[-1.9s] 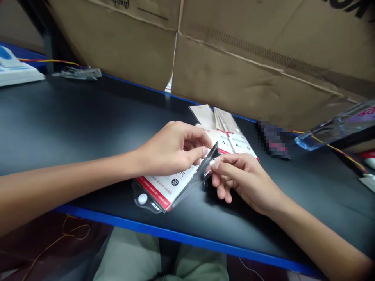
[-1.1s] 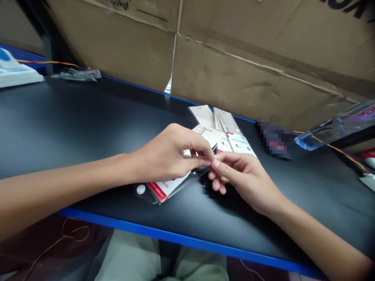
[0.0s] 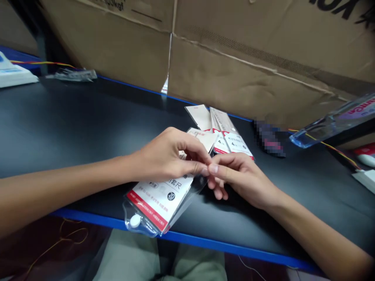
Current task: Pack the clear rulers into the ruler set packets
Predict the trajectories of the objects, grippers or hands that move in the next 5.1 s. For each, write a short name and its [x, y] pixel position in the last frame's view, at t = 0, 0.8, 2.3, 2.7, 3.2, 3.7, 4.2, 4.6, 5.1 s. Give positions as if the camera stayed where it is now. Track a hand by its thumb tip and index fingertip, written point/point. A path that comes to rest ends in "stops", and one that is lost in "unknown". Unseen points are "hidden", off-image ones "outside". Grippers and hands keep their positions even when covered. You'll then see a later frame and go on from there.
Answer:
red and white ruler set packet: [173, 182] [186, 191] hidden [168, 127] [169, 125] [150, 122] [141, 117] [184, 155] [187, 156]
red and white ruler set packet: [230, 137] [230, 137] [229, 135] [225, 132] [227, 132] [211, 127] [213, 129] hidden hidden
clear stencil ruler: hidden [182, 166] hidden hidden hidden hidden hidden [187, 132] [189, 133]
left hand: [210, 171]/[214, 170] [204, 145]/[202, 146] unknown
right hand: [209, 170]/[211, 182] [215, 163]/[221, 174] [225, 150]/[227, 138] [216, 160]/[216, 142] [220, 152]/[223, 133] [210, 153]/[208, 131] [205, 154]/[210, 130] [208, 157]/[211, 128] [215, 147]/[216, 143]

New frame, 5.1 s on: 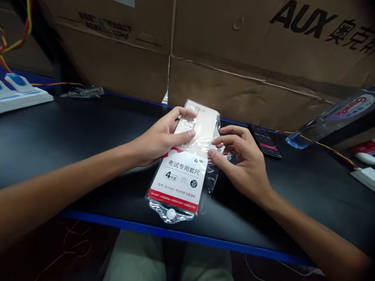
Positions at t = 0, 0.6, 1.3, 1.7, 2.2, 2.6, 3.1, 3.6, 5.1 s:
red and white ruler set packet: [186, 160] [205, 168] [167, 131] [161, 133] [160, 134] [155, 128] stops
red and white ruler set packet: hidden hidden [209, 138] [209, 138] [209, 138] [216, 133] [216, 139] [215, 148] [151, 132]
clear stencil ruler: [187, 140] [204, 154] [243, 139] [237, 149] [233, 137] hidden hidden hidden hidden
clear stencil ruler: hidden hidden hidden hidden hidden [202, 127] [204, 127] [205, 132] [238, 141]
left hand: [200, 135]/[196, 120] [206, 169]/[225, 135] [165, 127]/[174, 112] [161, 126]/[161, 105] [174, 134]/[174, 131] [200, 138]/[193, 147] [200, 145]/[194, 144] [198, 152]/[195, 152] [150, 126]/[149, 113]
right hand: [211, 152]/[212, 148] [212, 151]/[209, 141] [244, 125]/[245, 126] [229, 143]/[228, 138] [223, 145]/[221, 138] [238, 135]/[242, 126] [234, 137]/[234, 124] [221, 145]/[227, 146] [234, 144]/[230, 140]

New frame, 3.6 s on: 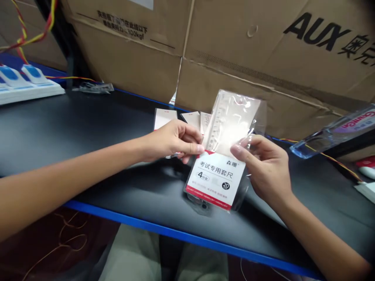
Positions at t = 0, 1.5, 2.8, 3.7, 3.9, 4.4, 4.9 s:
red and white ruler set packet: [224, 151] [158, 131] stops
red and white ruler set packet: [206, 125] [206, 125] [205, 145] [209, 148] [208, 149] [213, 151] [211, 139]
clear stencil ruler: [215, 134] [244, 146] [245, 143] [240, 143] hidden hidden hidden
clear stencil ruler: hidden [207, 130] [202, 135] [210, 139] [214, 140] [216, 136] [218, 132]
left hand: [207, 153]/[203, 153] [158, 125]/[157, 112] [200, 158]/[194, 161] [202, 160]/[199, 141] [203, 163]/[201, 137] [209, 161]/[210, 134] [196, 131]/[185, 126]
right hand: [230, 148]/[236, 150] [239, 149]/[235, 144] [237, 151]/[238, 154] [238, 154]/[237, 147] [230, 147]/[234, 134] [225, 152]/[224, 134] [224, 153]/[222, 156]

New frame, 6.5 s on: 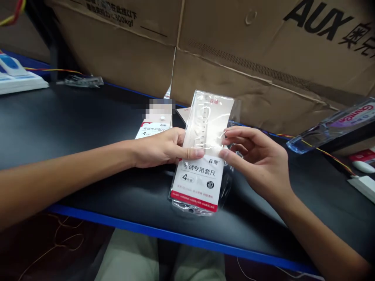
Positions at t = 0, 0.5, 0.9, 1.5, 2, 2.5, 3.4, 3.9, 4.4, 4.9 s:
red and white ruler set packet: [203, 152] [207, 176] [197, 136] [168, 113] [146, 122] [149, 126] stops
red and white ruler set packet: hidden [207, 135] [207, 135] [207, 135] [207, 135] [214, 127] [203, 161] [203, 172] [203, 176] [202, 168]
clear stencil ruler: [202, 137] [206, 147] [244, 142] [236, 138] hidden hidden hidden hidden hidden hidden
left hand: [210, 159]/[216, 159] [224, 180]/[219, 177] [206, 132]/[206, 132] [176, 120]/[175, 114] [152, 122]/[152, 111] [169, 113]/[163, 108] [208, 169]/[210, 174] [211, 178]/[212, 182] [210, 179]/[210, 181] [210, 171]/[210, 175]
right hand: [223, 153]/[228, 137] [208, 160]/[216, 160] [239, 134]/[245, 134] [233, 144]/[229, 142] [224, 142]/[224, 134] [234, 133]/[241, 124] [220, 168]/[212, 150] [222, 174]/[226, 173] [224, 174]/[228, 174] [229, 169]/[241, 177]

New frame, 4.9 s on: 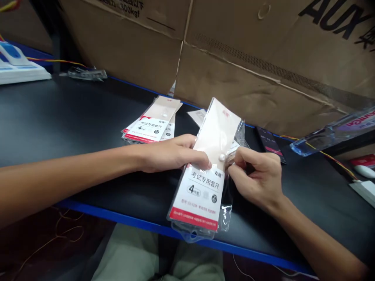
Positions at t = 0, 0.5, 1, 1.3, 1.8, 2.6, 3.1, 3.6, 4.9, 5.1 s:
red and white ruler set packet: [206, 166] [214, 150] [214, 161] [216, 157] [213, 164] [159, 118] [153, 121] [150, 119] stops
brown and white ruler set packet: [198, 118] [198, 118] [198, 118] [198, 118] [198, 118] [198, 118] [198, 118] [213, 137] [218, 154] [228, 145]
clear stencil ruler: hidden hidden hidden hidden hidden [252, 133] [239, 139] hidden hidden hidden
clear stencil ruler: hidden hidden hidden hidden hidden [214, 129] [214, 129] [212, 129] [210, 141] [221, 133]
left hand: [215, 171]/[215, 174] [222, 158]/[222, 167] [222, 163]/[220, 176] [226, 155]/[222, 170] [226, 160]/[222, 170] [166, 115]/[161, 109] [160, 112]/[150, 103] [183, 120]/[181, 118] [198, 144]/[188, 143] [205, 145]/[196, 145]
right hand: [234, 169]/[247, 177] [235, 149]/[238, 148] [219, 164]/[225, 154] [221, 159]/[227, 150] [217, 169]/[214, 162] [250, 133]/[249, 134] [243, 147]/[238, 138] [221, 154]/[225, 146] [230, 149]/[224, 144] [239, 142]/[235, 136]

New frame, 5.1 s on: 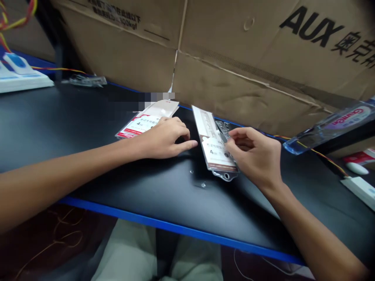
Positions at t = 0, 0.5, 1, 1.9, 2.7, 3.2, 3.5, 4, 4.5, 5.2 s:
brown and white ruler set packet: [214, 142] [199, 151] [190, 167] [186, 161] [193, 159] [193, 159] [191, 159] [170, 115] [155, 118] [151, 122]
clear stencil ruler: [213, 133] [212, 137] [204, 144] [207, 141] [208, 139] [211, 141] [207, 142] [240, 141] [233, 144] [235, 154]
left hand: [198, 144]/[190, 145] [205, 150]/[211, 144] unknown
right hand: [230, 141]/[227, 136] [215, 154]/[210, 144] [210, 163]/[209, 162] [218, 163]/[224, 171] [219, 153]/[224, 144] [215, 157]/[225, 155] [203, 165]/[219, 153] [239, 132]/[242, 129] [230, 145]/[230, 139] [236, 156]/[231, 150]

